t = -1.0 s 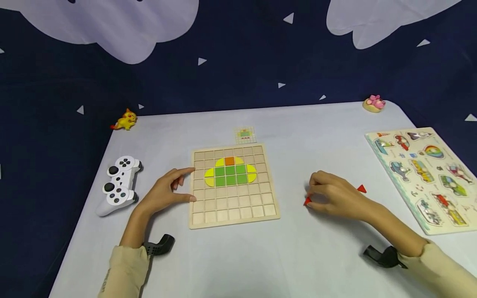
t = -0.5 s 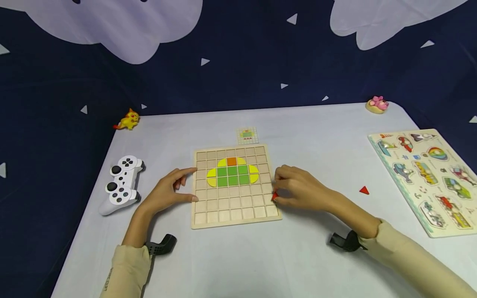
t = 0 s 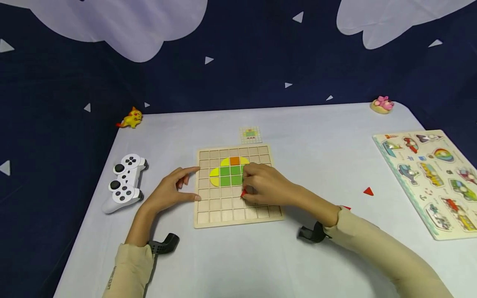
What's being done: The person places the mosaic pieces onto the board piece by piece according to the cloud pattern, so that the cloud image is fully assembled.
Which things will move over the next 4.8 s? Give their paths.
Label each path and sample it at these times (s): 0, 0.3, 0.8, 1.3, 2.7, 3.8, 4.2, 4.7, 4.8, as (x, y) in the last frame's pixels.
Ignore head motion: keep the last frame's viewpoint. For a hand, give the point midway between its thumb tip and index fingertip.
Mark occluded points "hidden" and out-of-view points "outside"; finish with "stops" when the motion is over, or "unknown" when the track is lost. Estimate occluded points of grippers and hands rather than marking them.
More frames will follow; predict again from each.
red triangle mosaic piece: (244, 194) (227, 194) stops
red triangle mosaic piece: (347, 209) (347, 209) (347, 209) (347, 209) (347, 209) (332, 202) (310, 199) (273, 192) (267, 193)
right hand: (246, 195) (231, 193) (226, 193) (231, 193) (345, 208) (335, 205) (312, 200) (274, 193) (269, 193)

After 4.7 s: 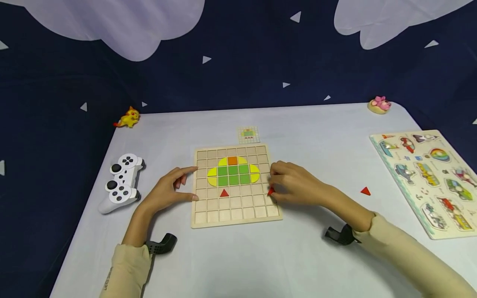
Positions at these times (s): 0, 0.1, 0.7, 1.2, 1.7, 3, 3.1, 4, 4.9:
red triangle mosaic piece: (271, 192) (265, 193) (236, 192) stops
red triangle mosaic piece: (365, 191) (365, 191) (365, 191) (365, 191) (365, 191) (365, 191) (365, 191) (355, 191) (291, 183)
right hand: (272, 193) (267, 193) (237, 193) (235, 193) (235, 193) (354, 188) (359, 190) (355, 193) (292, 185)

